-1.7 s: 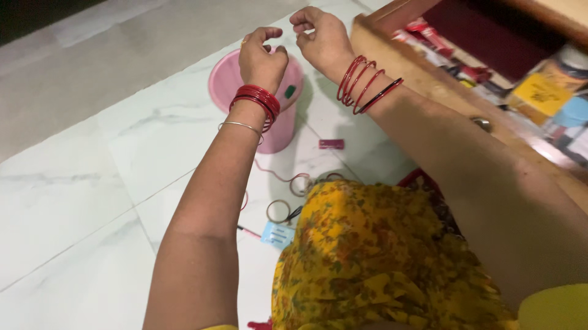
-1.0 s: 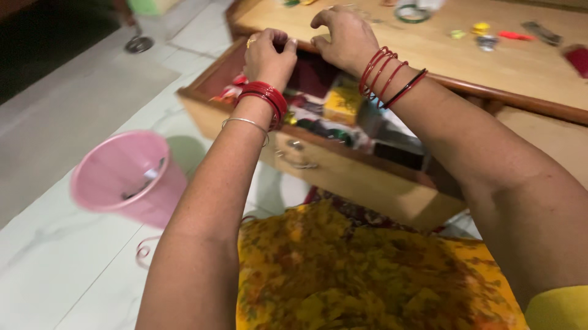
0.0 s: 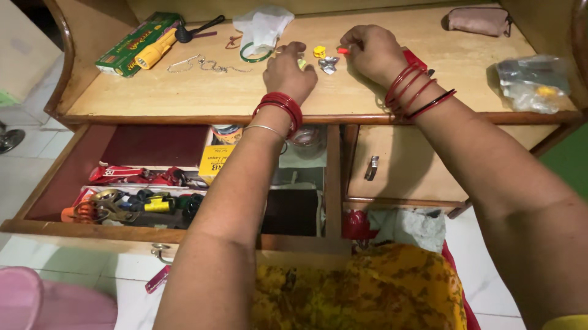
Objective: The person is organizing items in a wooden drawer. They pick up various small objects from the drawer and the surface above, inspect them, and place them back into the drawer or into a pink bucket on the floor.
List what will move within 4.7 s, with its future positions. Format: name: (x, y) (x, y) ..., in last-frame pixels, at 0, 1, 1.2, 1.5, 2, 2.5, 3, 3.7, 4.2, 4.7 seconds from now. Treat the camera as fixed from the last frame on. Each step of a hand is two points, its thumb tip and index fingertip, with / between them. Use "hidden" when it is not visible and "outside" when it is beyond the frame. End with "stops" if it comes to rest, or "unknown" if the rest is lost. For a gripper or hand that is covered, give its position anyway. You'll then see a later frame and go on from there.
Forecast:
yellow flower hair tie: (320, 51) (323, 50) (325, 35) (314, 51) (311, 51) (306, 59) (277, 112) (311, 170) (309, 169) hidden
pale green flower hair tie: (302, 64) (306, 64) (308, 58) (305, 58) (299, 56) (288, 81) (275, 108) hidden hidden hidden
left hand: (311, 68)/(303, 49) (301, 70)/(304, 42) (301, 62)/(302, 43) (305, 64)/(302, 56) (299, 56)/(298, 55) (301, 59)/(299, 56) (272, 117)/(271, 110) (296, 175)/(297, 165) (298, 166)/(297, 161) (308, 173)/(307, 163)
right hand: (352, 47)/(347, 42) (332, 52)/(324, 46) (330, 37)/(328, 28) (316, 59)/(314, 42) (308, 60)/(307, 46) (303, 70)/(303, 55) (276, 124)/(270, 107) (312, 174)/(305, 164) (309, 158)/(311, 156) (311, 165)/(311, 162)

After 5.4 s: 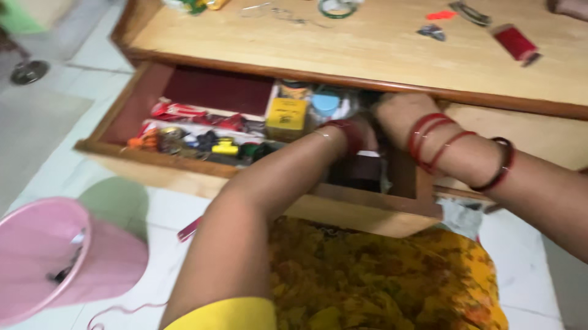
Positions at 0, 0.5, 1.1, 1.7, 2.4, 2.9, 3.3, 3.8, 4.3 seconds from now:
pale green flower hair tie: hidden hidden (337, 142) (291, 171) (295, 174) stops
left hand: (372, 151)/(377, 139) (367, 137)/(363, 131) (333, 132)/(343, 134) (281, 165)/(290, 161) (292, 108)/(295, 106) (295, 33)/(296, 20) outside outside outside
right hand: (387, 120)/(385, 117) (377, 127)/(371, 114) (365, 152)/(366, 145) (312, 187)/(304, 175) (302, 120)/(298, 106) (311, 56)/(312, 35) (307, 27)/(308, 8) outside outside

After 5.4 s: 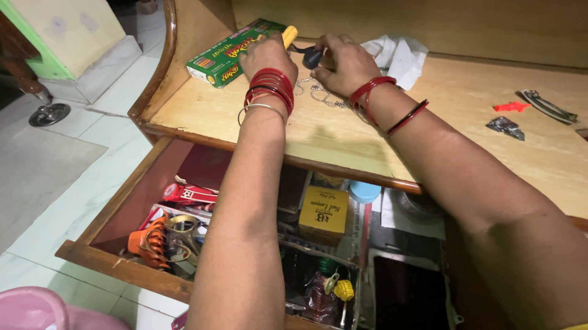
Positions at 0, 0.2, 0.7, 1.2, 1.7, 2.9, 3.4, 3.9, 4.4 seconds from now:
yellow flashlight with black strap: (285, 39) (293, 36) (314, 42) (304, 36) (327, 74) hidden (367, 263) (213, 206) (233, 204)
left hand: (285, 57)/(279, 45) (291, 48)/(284, 42) (310, 34)/(312, 27) (303, 8)/(286, 3) (325, 60)/(319, 53) (347, 276)/(346, 259) (328, 272)/(333, 254) (175, 219)/(184, 208) (189, 214)/(204, 207)
right hand: (316, 74)/(322, 49) (315, 77)/(324, 62) (326, 52)/(331, 43) (301, 49)/(307, 20) (344, 103)/(338, 75) (400, 290)/(380, 283) (396, 310)/(370, 263) (220, 252)/(220, 216) (238, 242)/(243, 216)

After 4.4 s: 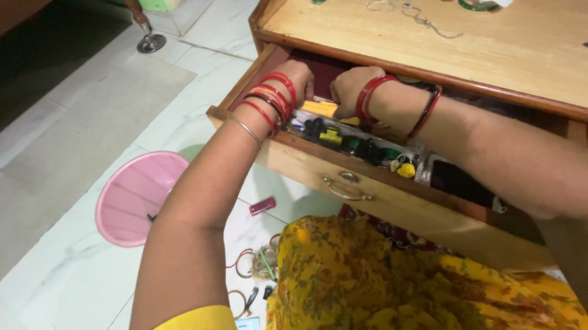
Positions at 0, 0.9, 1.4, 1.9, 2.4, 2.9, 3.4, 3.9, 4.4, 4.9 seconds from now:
yellow flashlight with black strap: (323, 109) (316, 83) stops
green bangle: (478, 4) (478, 4) (478, 4) (478, 4) (478, 4) outside outside outside outside outside
left hand: (296, 101)/(308, 97) (330, 67)/(333, 62) (398, 8)/outside outside outside outside outside outside outside outside
right hand: (338, 121)/(342, 104) (344, 81)/(349, 78) (437, 23)/(436, 16) outside outside outside outside outside outside outside

